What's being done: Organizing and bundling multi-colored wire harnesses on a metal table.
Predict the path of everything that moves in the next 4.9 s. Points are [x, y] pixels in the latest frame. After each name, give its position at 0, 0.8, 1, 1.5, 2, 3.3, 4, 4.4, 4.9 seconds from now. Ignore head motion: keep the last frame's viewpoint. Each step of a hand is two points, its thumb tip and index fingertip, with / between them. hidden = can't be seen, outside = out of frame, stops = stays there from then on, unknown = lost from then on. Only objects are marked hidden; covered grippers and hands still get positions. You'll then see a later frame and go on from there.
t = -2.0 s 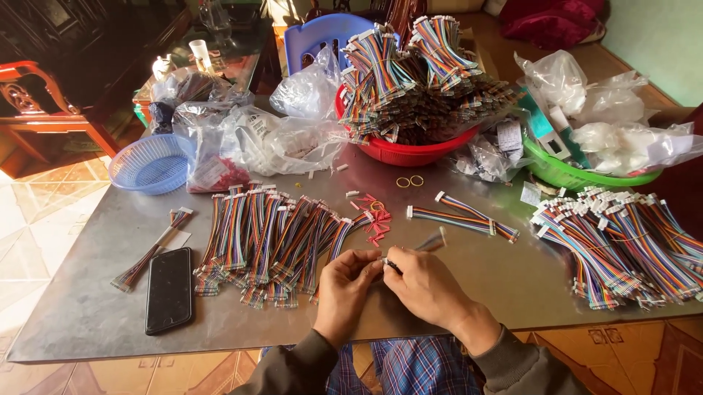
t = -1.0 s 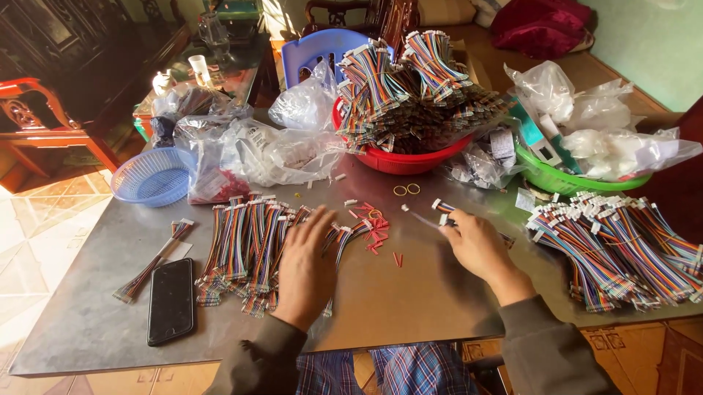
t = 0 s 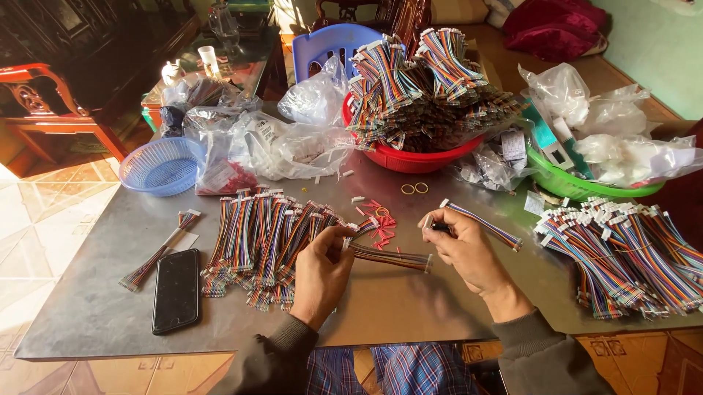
multi-colored wire harness: [387, 258] [422, 235] [422, 233] [414, 240] [407, 246] [408, 240] [401, 256] [396, 259] [341, 252]
small black connector tool with short wires: [438, 226] [400, 260] [399, 262] [406, 262] [399, 263] [389, 265] [421, 236] [413, 254] [492, 222]
left hand: [348, 253]/[355, 239] [373, 256]/[374, 242] [378, 257]/[381, 248] [383, 261]/[384, 255] [376, 257]/[380, 252] [379, 257]/[381, 251] [375, 255]/[381, 247] [359, 244]/[344, 225] [324, 225]/[309, 196]
right hand: [425, 231]/[421, 226] [397, 264]/[383, 241] [390, 269]/[378, 247] [388, 270]/[380, 250] [379, 269]/[381, 258] [391, 269]/[401, 279] [403, 258]/[410, 246] [391, 260]/[407, 273] [482, 229]/[491, 227]

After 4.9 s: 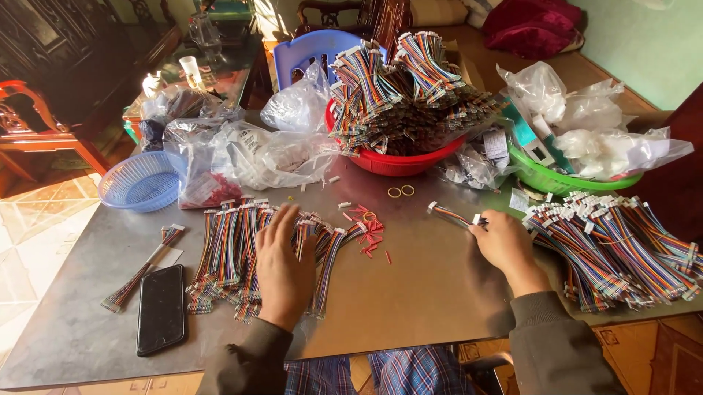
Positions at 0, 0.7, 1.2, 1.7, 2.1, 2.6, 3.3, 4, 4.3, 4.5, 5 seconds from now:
multi-colored wire harness: [466, 222] [362, 266] [409, 299] [400, 240] [406, 243] [381, 260] [398, 250] [395, 248] [399, 247] [394, 247] [407, 295]
small black connector tool with short wires: [481, 222] [402, 252] [437, 222] [397, 259] [386, 266] [393, 263] [390, 264] [385, 267] [383, 267] [386, 264] [402, 263]
left hand: [312, 234]/[296, 205] [317, 246]/[334, 233] [372, 280]/[388, 268] [361, 258]/[362, 250] [362, 259]/[365, 247] [370, 263]/[373, 255] [364, 260]/[365, 252] [371, 265]/[373, 260] [372, 265]/[374, 259] [364, 260]/[366, 253] [362, 253]/[371, 277]
right hand: [472, 229]/[481, 227] [396, 261]/[397, 256] [434, 227]/[423, 220] [380, 262]/[373, 255] [388, 269]/[369, 248] [376, 272]/[375, 259] [384, 266]/[405, 279] [386, 270]/[404, 280] [383, 270]/[397, 280] [383, 267]/[400, 278] [379, 271]/[405, 281]

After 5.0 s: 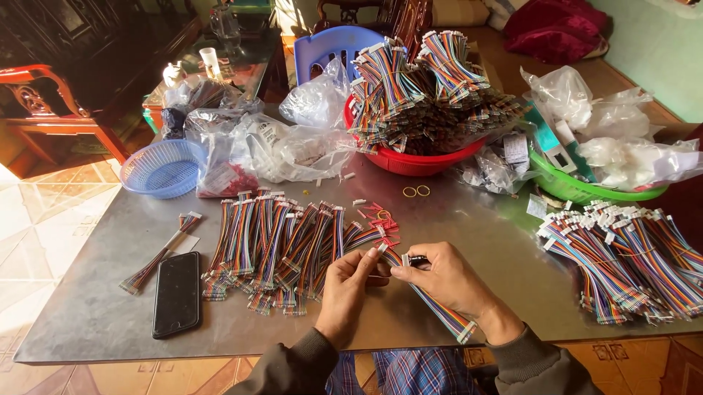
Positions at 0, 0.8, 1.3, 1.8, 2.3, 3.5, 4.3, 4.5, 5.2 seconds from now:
multi-colored wire harness: [426, 293] [353, 278] [342, 272] [342, 272] hidden hidden hidden hidden hidden
small black connector tool with short wires: [416, 261] [474, 224] [485, 237] stops
bundle of multi-colored wire harnesses: [276, 249] [276, 249] [276, 249] [285, 250] [286, 249] stops
left hand: [376, 249]/[384, 273] [332, 222]/[341, 246] [364, 252]/[365, 247] [285, 216]/[255, 194] [289, 241]/[233, 224] [312, 250]/[294, 246] [324, 252]/[311, 235] [324, 254]/[313, 236] [315, 243]/[300, 223]
right hand: [391, 268]/[418, 280] [464, 232]/[472, 225] [384, 256]/[383, 254] [383, 248]/[383, 248] [318, 247]/[341, 237] [300, 247]/[317, 230] [256, 240]/[297, 229] [261, 237]/[304, 227] [255, 224]/[308, 217]

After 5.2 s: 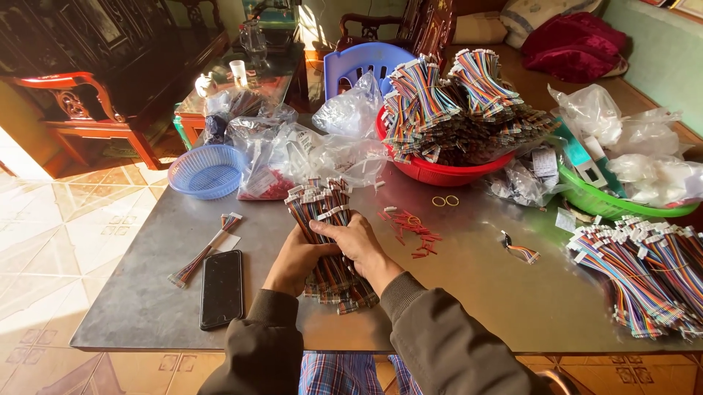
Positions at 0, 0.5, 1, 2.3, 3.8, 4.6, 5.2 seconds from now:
bundle of multi-colored wire harnesses: [328, 245] [329, 243] [330, 233] [324, 207] [336, 211] stops
left hand: [348, 244]/[333, 226] [347, 239]/[335, 227] [348, 245]/[333, 209] [348, 234]/[335, 210] [357, 238]/[335, 207] [355, 230]/[342, 217] [358, 225]/[341, 210]
right hand: [295, 224]/[339, 220] [310, 215]/[322, 221] [298, 229]/[312, 212] [317, 205]/[319, 191] [306, 170]/[348, 169] [300, 182]/[341, 169] [339, 150]/[344, 162]

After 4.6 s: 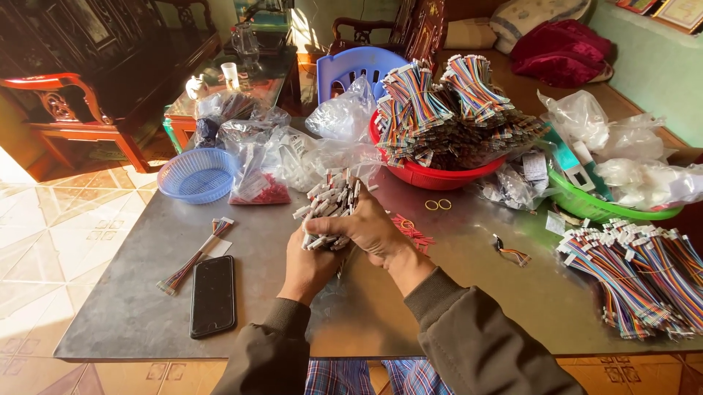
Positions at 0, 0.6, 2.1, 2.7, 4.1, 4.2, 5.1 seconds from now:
bundle of multi-colored wire harnesses: [331, 216] [329, 221] [322, 234] [331, 249] [386, 273] [382, 271] [384, 286]
yellow rubber band: [432, 205] [432, 205] [432, 205] [432, 205] [416, 265] [415, 265] [393, 268]
left hand: [350, 238]/[336, 226] [353, 234]/[336, 218] [348, 220]/[347, 223] [353, 230]/[344, 240] [416, 281]/[410, 265] [415, 275]/[406, 266] [409, 286]/[405, 284]
right hand: [296, 192]/[335, 177] [334, 160]/[339, 170] [390, 230]/[371, 218] [426, 244]/[426, 240] [413, 271]/[415, 272] [413, 271]/[416, 271] [417, 263]/[385, 251]

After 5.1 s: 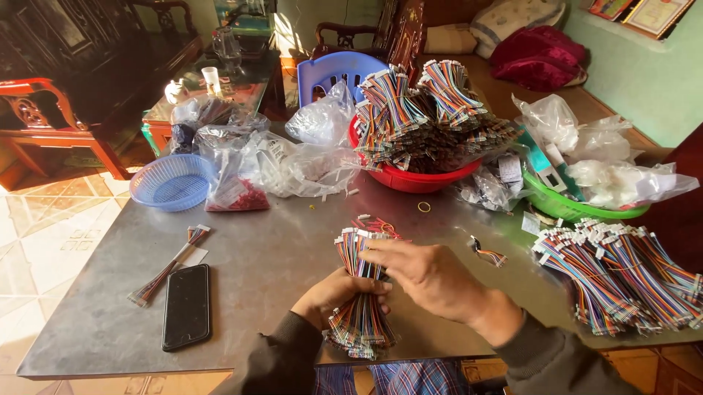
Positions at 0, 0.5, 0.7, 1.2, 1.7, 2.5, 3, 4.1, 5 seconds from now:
bundle of multi-colored wire harnesses: [362, 290] [367, 302] [385, 314] [387, 300] [362, 286] [356, 295] [344, 260] [363, 236] [428, 80]
yellow rubber band: [368, 272] [361, 271] [376, 279] [415, 314] [377, 260] [357, 268] [341, 253] [360, 225] hidden
left hand: [388, 289]/[384, 287] [390, 288]/[392, 296] [395, 328]/[398, 326] [401, 318]/[402, 310] [384, 269]/[382, 276] [376, 280]/[378, 290] [364, 245]/[358, 243] [339, 222]/[373, 213] [322, 226]/[332, 228]
right hand: [394, 267]/[362, 255] [408, 271]/[362, 275] [439, 313]/[368, 261] [451, 314]/[388, 262] [407, 264]/[409, 259] [356, 248]/[362, 223] [331, 296]/[364, 247] [380, 257]/[370, 223] [411, 89]/[447, 68]

